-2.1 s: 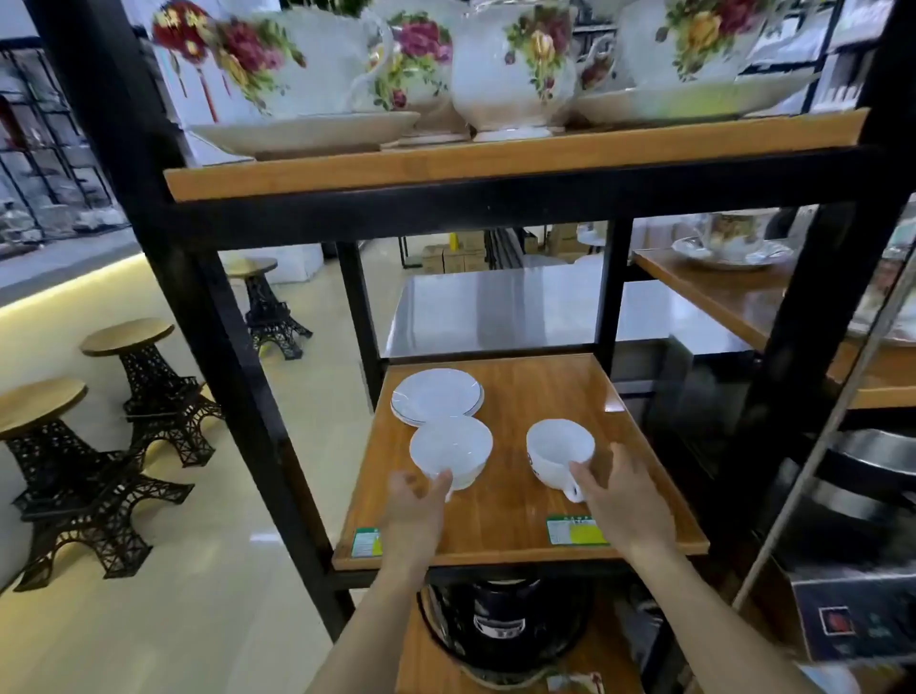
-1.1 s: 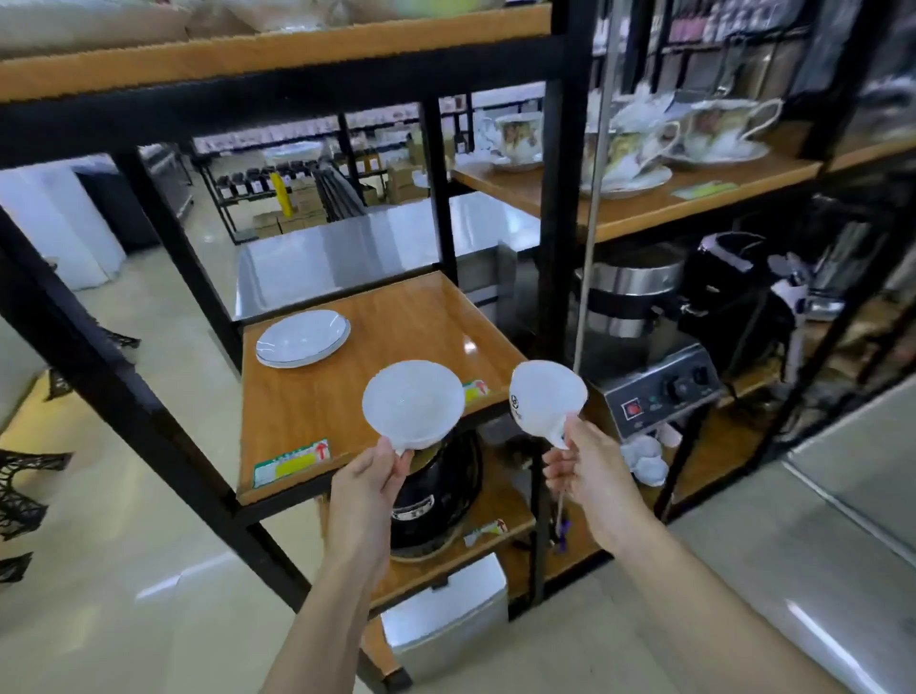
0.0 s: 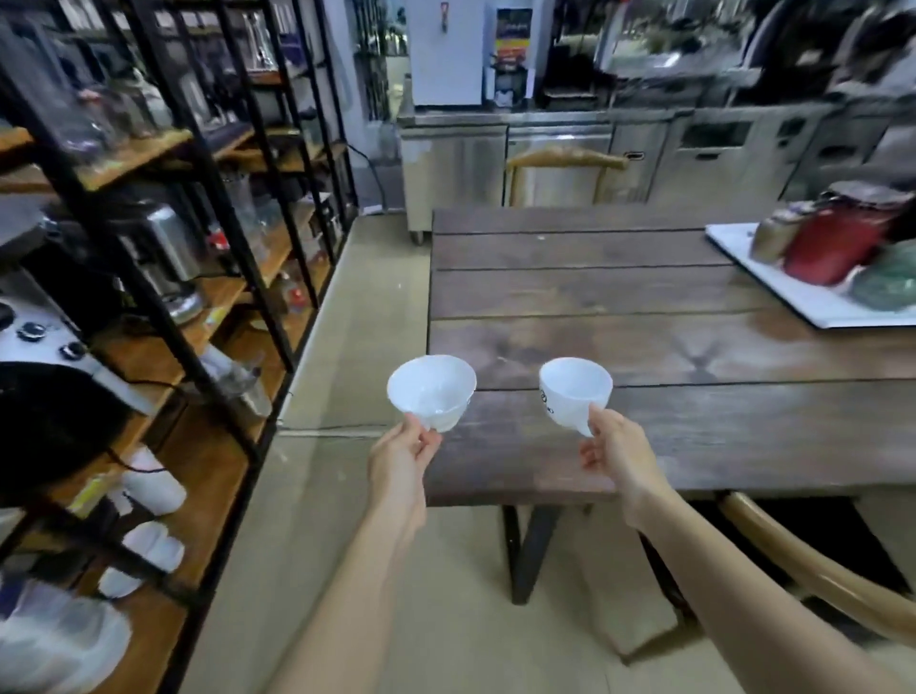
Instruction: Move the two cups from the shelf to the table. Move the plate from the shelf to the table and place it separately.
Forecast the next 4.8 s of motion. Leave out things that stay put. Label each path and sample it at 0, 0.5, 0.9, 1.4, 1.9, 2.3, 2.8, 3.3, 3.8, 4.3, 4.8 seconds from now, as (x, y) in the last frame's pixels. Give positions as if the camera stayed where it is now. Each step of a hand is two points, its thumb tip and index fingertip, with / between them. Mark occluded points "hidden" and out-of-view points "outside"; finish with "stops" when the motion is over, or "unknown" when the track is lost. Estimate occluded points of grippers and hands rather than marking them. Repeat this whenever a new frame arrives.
wide white cup: (431, 392) (530, 325) (543, 328) stops
small white cup with dark logo: (575, 393) (622, 335) stops
left hand: (414, 416)/(424, 431) (521, 341)/(533, 348) (536, 351)/(547, 358) (542, 350)/(535, 357) (428, 383)/(380, 361) outside unknown
right hand: (589, 411)/(576, 428) (633, 353)/(629, 359) (636, 353)/(626, 359) (641, 341)/(651, 345) (496, 359)/(505, 303) outside unknown

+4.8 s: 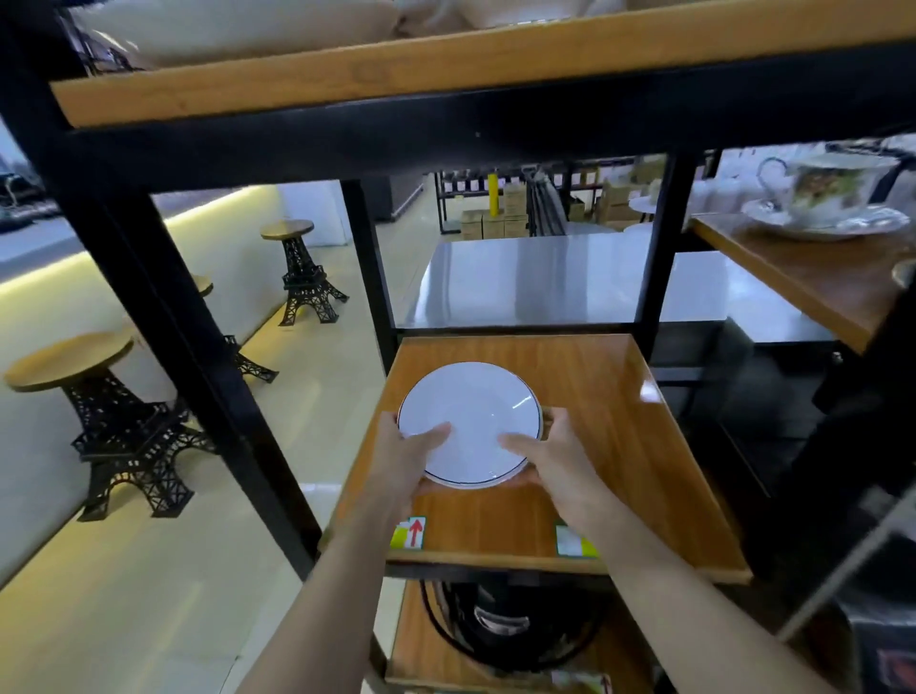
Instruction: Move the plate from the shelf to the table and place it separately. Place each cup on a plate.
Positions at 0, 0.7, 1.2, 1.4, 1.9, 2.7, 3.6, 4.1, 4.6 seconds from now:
white saucer with dark rim: (469, 421) outside hidden hidden hidden hidden hidden hidden hidden
plain white saucer: (469, 431) outside hidden hidden hidden hidden hidden hidden hidden
left hand: (452, 422)/(423, 413) outside unknown
right hand: (489, 433)/(524, 408) outside unknown

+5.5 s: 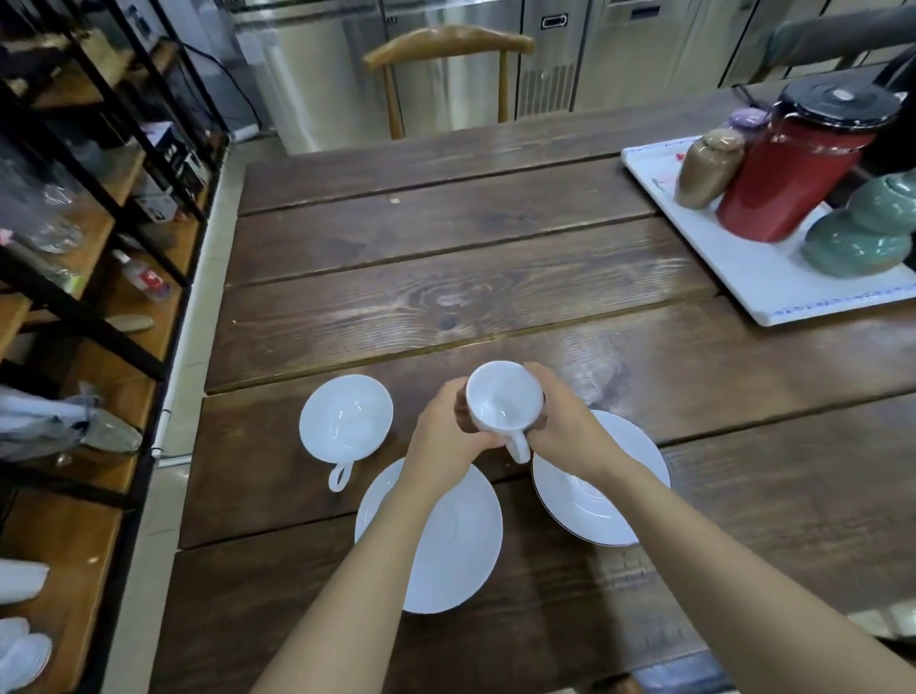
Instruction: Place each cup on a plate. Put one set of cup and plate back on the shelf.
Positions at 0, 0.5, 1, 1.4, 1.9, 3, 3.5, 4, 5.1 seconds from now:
wide white cup: (346, 421) (346, 421) (346, 421) (346, 421) (349, 420) (419, 526) (426, 515) (385, 546) hidden
small white cup with dark logo: (504, 401) (610, 457) stops
plain white saucer: (432, 534) (432, 534) (432, 534) (432, 534) (432, 534) (432, 534) (431, 541) (394, 579) hidden
left hand: (513, 432)/(485, 382) (612, 499)/(587, 430) (583, 482)/(553, 402) (393, 436)/(340, 374) (349, 459)/(321, 404) (375, 522)/(377, 519) (380, 513)/(371, 522) (337, 566)/(328, 558) unknown
right hand: (503, 433)/(501, 379) (617, 485)/(622, 428) (632, 458)/(626, 391) (421, 454)/(427, 366) (361, 462)/(356, 393) (434, 574)/(418, 486) (460, 485)/(481, 475) (421, 516)/(443, 501) unknown

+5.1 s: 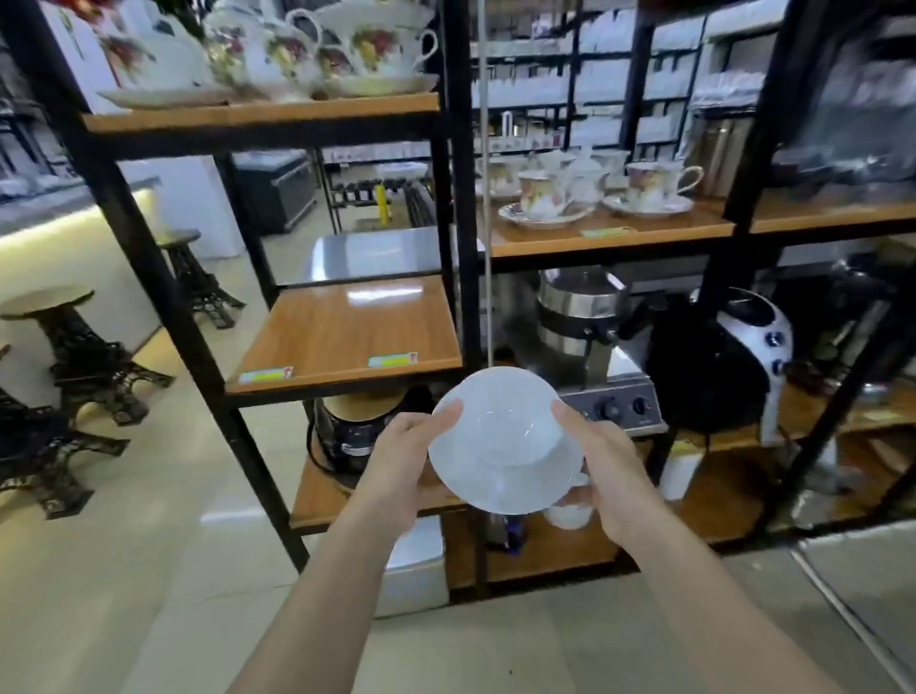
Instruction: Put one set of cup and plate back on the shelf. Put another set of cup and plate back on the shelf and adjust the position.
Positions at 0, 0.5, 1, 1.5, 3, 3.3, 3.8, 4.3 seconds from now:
wide white cup: (507, 419) (340, 325) (294, 306) (289, 312) hidden hidden hidden hidden
plain white saucer: (507, 446) (347, 350) (304, 326) (298, 329) hidden hidden hidden hidden
left hand: (462, 400)/(451, 418) (306, 316)/(294, 336) (270, 301)/(270, 320) (264, 307)/(258, 323) outside unknown
right hand: (550, 400)/(558, 417) (366, 309)/(378, 325) (317, 291)/(329, 309) (313, 299)/(324, 322) unknown

